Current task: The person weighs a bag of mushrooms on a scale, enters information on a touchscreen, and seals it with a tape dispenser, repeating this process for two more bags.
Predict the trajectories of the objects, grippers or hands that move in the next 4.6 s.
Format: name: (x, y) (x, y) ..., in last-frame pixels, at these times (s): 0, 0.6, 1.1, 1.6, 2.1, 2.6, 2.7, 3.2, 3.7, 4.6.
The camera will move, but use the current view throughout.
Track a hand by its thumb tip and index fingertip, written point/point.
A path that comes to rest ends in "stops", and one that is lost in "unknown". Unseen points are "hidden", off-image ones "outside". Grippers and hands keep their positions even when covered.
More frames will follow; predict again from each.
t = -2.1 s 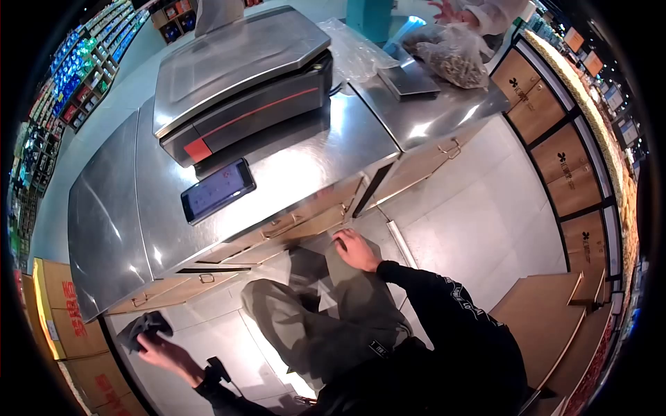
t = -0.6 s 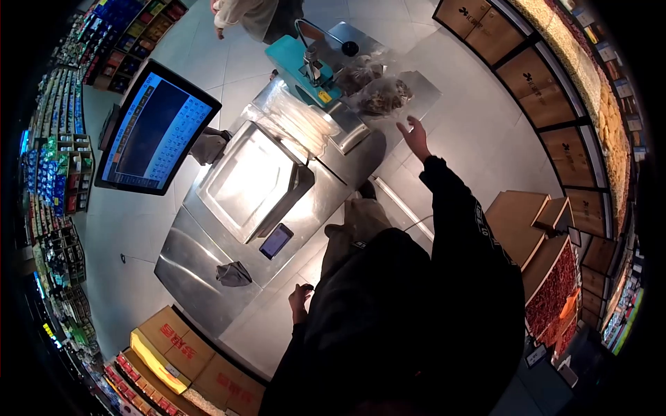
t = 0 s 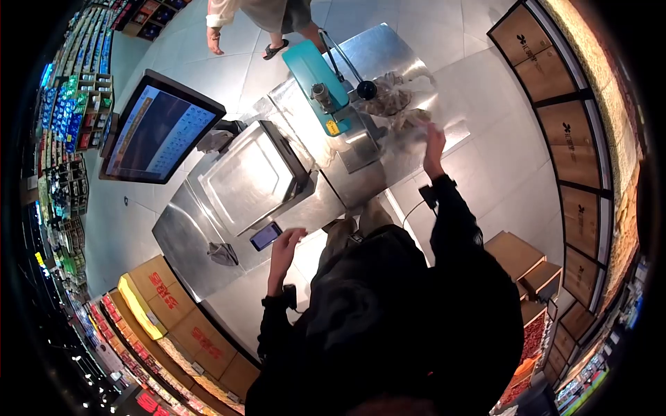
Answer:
clear bag of pale mushrooms: (409, 127) (352, 206) (273, 232) (229, 168) (233, 182) stops
left hand: (298, 228)/(304, 227) (298, 207)/(329, 195) unknown
right hand: (431, 120)/(422, 123) (398, 172)/(383, 175) (258, 213)/(249, 206) (209, 203)/(202, 192) (219, 236)/(206, 226) (294, 195)/(290, 186) (292, 196)/(290, 189) (194, 202)/(187, 192) (188, 185)/(179, 181) (164, 202)/(153, 199)

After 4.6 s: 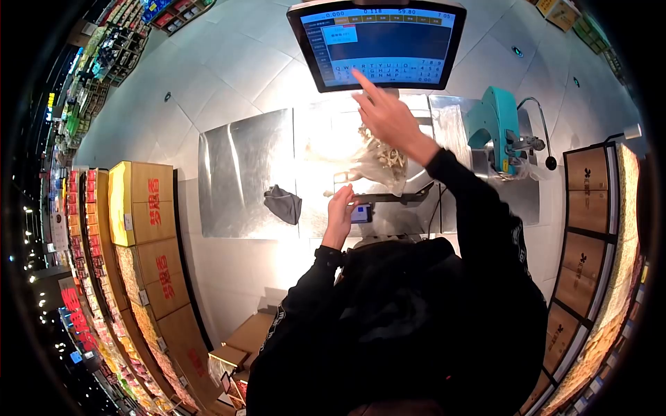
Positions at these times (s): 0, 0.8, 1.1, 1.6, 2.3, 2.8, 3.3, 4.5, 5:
clear bag of pale mushrooms: (377, 154) (377, 154) (377, 154) (377, 154) (380, 150) (387, 190) (430, 244) (438, 218) (427, 211)
white price label: hidden hidden hidden hidden (455, 199) (461, 167) hidden (478, 145) (461, 152)
left hand: (349, 184)/(351, 182) (353, 193)/(355, 191) (350, 198)/(352, 195) (362, 183)/(360, 185) (357, 145)/(353, 153) (359, 169)/(366, 162) (418, 268)/(434, 255) (431, 286)/(424, 292) (406, 243)/(409, 239)
right hand: (366, 108)/(360, 92) (443, 206)/(445, 204) (443, 204)/(445, 202) (432, 192)/(435, 190) (460, 202)/(460, 199) (463, 190)/(454, 171) (454, 208)/(437, 186) (471, 209)/(471, 148) (451, 190)/(454, 156)

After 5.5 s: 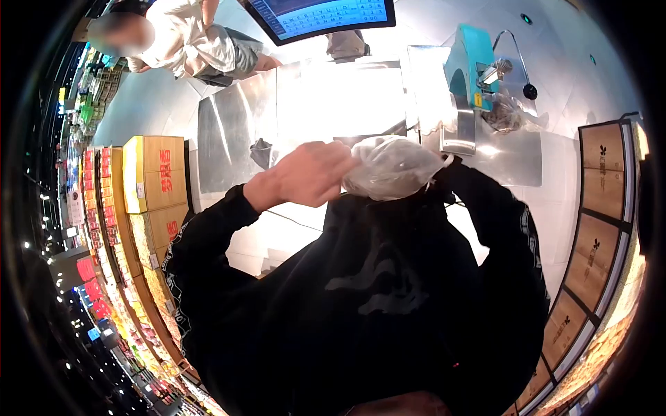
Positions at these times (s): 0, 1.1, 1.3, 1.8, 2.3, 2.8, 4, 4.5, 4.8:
clear bag of pale mushrooms: (387, 166) (353, 113) (334, 122) (336, 173) (344, 172) (345, 186) (350, 185) (350, 187) (345, 179)
white price label: hidden (402, 77) (408, 70) (403, 93) (413, 164) (382, 174) (388, 172) (384, 188) (381, 178)
left hand: (336, 173)/(352, 160) (330, 121)/(318, 120) (302, 96)/(303, 117) (318, 141)/(335, 142) (331, 160)/(336, 151) (344, 178)/(351, 160) (339, 190)/(354, 162) (336, 196)/(354, 168) (335, 185)/(349, 156)
right hand: (385, 137)/(368, 147) (406, 86)/(399, 86) (407, 88)/(408, 76) (367, 136)/(403, 99) (425, 148)/(422, 140) (386, 172)/(398, 162) (379, 178)/(388, 121) (379, 170)/(375, 141) (379, 146)/(381, 122)

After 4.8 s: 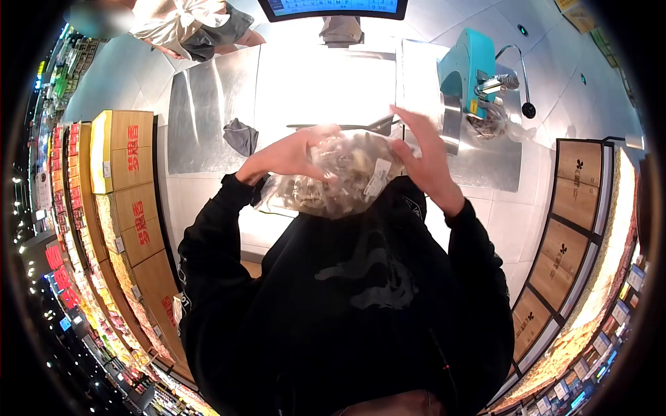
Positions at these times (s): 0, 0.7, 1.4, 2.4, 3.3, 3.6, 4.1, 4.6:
clear bag of pale mushrooms: (335, 175) (326, 172) (328, 176) (486, 124) (489, 126) (483, 134) stops
bag sealer's metal lever with black knob: (522, 66) (522, 66) (522, 66) (522, 66) (522, 66) (522, 75) (519, 82) (520, 84)
left hand: (328, 183)/(345, 152) (341, 171)/(346, 131) (330, 157)/(341, 150) (495, 116)/(490, 106) (478, 95)/(472, 89) stops
right hand: (384, 148)/(386, 122) (345, 168)/(353, 110) (338, 172)/(339, 139) (490, 122)/(495, 116) (534, 115)/(526, 109) (518, 92)/(517, 110) (517, 104)/(512, 113) (515, 107)/(514, 115)

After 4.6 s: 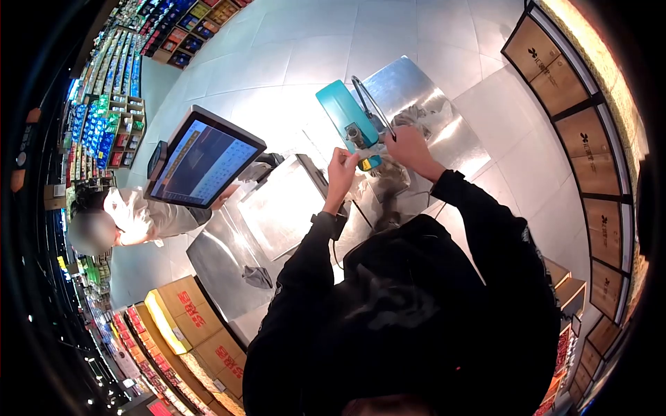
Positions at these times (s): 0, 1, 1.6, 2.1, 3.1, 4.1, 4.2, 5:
clear bag of pale mushrooms: (385, 179) (384, 176) (384, 178) (389, 173) (417, 170) (417, 204) (416, 205) (437, 214)
bag sealer's metal lever with black knob: (375, 106) (373, 103) (389, 134) (394, 145) (370, 98) stops
left hand: (357, 152)/(349, 155) (357, 151)/(349, 155) (358, 152)/(350, 156) (360, 155)/(352, 159) (412, 162)/(408, 154) (412, 179)/(409, 185) (412, 181)/(409, 187) (417, 220)/(423, 212)
right hand: (385, 135)/(394, 138) (383, 127)/(394, 146) (400, 163)/(411, 173) (404, 172)/(412, 182) (424, 177)/(426, 149) (429, 190)/(426, 173) (428, 193)/(425, 179) (431, 211)/(430, 210)

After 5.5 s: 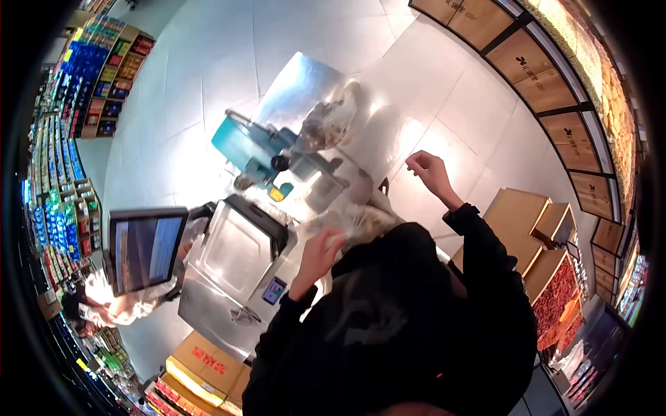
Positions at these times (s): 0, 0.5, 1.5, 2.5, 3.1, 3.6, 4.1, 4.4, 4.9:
clear bag of pale mushrooms: (359, 223) (350, 166) (351, 147) (346, 254) (401, 249) (375, 249) (368, 222) (321, 192) (296, 201)
left hand: (342, 237)/(337, 230) (349, 191)/(344, 194) (345, 170)/(342, 177) (329, 229)/(319, 226) (369, 260)/(357, 253) (355, 241)/(345, 239) (323, 228)/(316, 223) (283, 187)/(277, 190) (269, 185)/(265, 190)
right hand: (408, 156)/(407, 158) (401, 80)/(404, 81) (401, 161)/(386, 146) (333, 230)/(303, 208) (379, 254)/(385, 241) (362, 235)/(334, 224) (334, 221)/(324, 216) (296, 181)/(299, 181) (283, 182)/(278, 183)

